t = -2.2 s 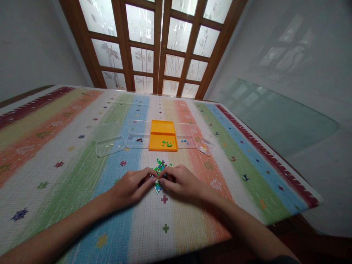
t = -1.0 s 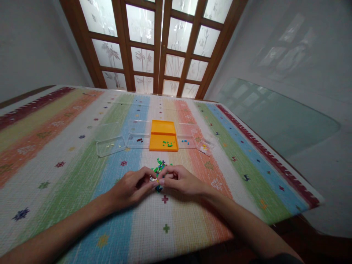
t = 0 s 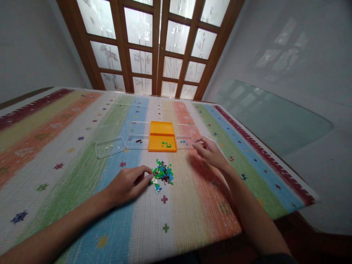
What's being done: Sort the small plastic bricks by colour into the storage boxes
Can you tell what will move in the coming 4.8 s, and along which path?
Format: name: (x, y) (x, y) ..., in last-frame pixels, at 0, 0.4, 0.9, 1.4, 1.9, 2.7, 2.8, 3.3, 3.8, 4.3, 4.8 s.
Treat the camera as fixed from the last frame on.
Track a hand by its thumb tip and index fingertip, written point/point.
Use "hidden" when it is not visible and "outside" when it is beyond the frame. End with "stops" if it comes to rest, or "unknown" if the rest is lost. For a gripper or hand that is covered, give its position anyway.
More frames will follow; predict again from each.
tiny pale brick: (193, 145) (205, 144) hidden hidden hidden hidden hidden hidden hidden hidden hidden
small dark brown brick: hidden hidden hidden hidden hidden (148, 176) (146, 170) (142, 142) hidden hidden hidden
left hand: (150, 178)/(152, 177) (149, 178)/(151, 177) (147, 176)/(148, 177) (143, 176)/(147, 175) (149, 180)/(152, 178) (147, 178)/(149, 177) (144, 173)/(147, 171) (140, 144)/(144, 143) (141, 140)/(146, 140) (150, 176)/(153, 177) (152, 177)/(153, 179)
right hand: (192, 144)/(194, 146) (204, 143)/(205, 146) (203, 145)/(201, 146) (190, 149)/(187, 150) (175, 167)/(175, 171) stops

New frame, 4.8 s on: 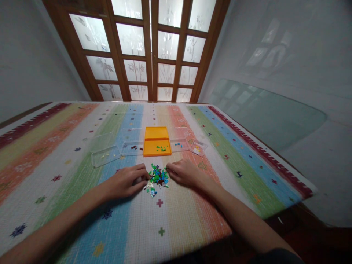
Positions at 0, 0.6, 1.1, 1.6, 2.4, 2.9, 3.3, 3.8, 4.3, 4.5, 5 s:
small dark brown brick: hidden (145, 188) (146, 186) (145, 184) (142, 183) (143, 182) (141, 178) (139, 174) (135, 148) hidden hidden
left hand: (147, 182)/(149, 184) (143, 190)/(147, 187) (145, 186)/(147, 189) (142, 185)/(148, 187) (140, 182)/(144, 184) (142, 184)/(146, 184) (142, 181)/(142, 184) (137, 173)/(137, 177) (135, 147)/(135, 150) (135, 149)/(136, 152) (146, 168)/(148, 168)

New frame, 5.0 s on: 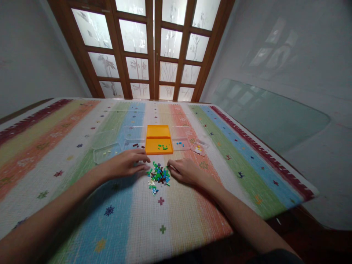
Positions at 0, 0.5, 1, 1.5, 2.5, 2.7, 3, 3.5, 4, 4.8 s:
left hand: (148, 166)/(150, 166) (149, 173)/(153, 173) (147, 173)/(149, 171) (148, 174)/(150, 171) (146, 171)/(146, 172) (146, 173)/(145, 175) (148, 172)/(147, 175) (149, 176)/(149, 180) (149, 172)/(154, 171) (149, 174)/(153, 173)

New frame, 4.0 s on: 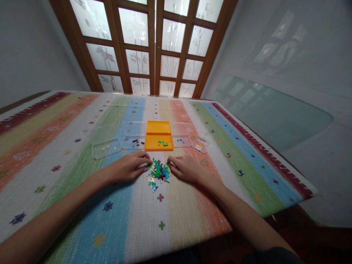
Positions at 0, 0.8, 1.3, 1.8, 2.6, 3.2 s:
small green brick: (150, 165) (147, 166) (147, 167) (147, 166) (152, 150) hidden
left hand: (148, 168)/(154, 168) (149, 170)/(152, 170) (150, 171)/(150, 171) (148, 169)/(148, 170) (154, 153)/(153, 153) (156, 143)/(154, 144)

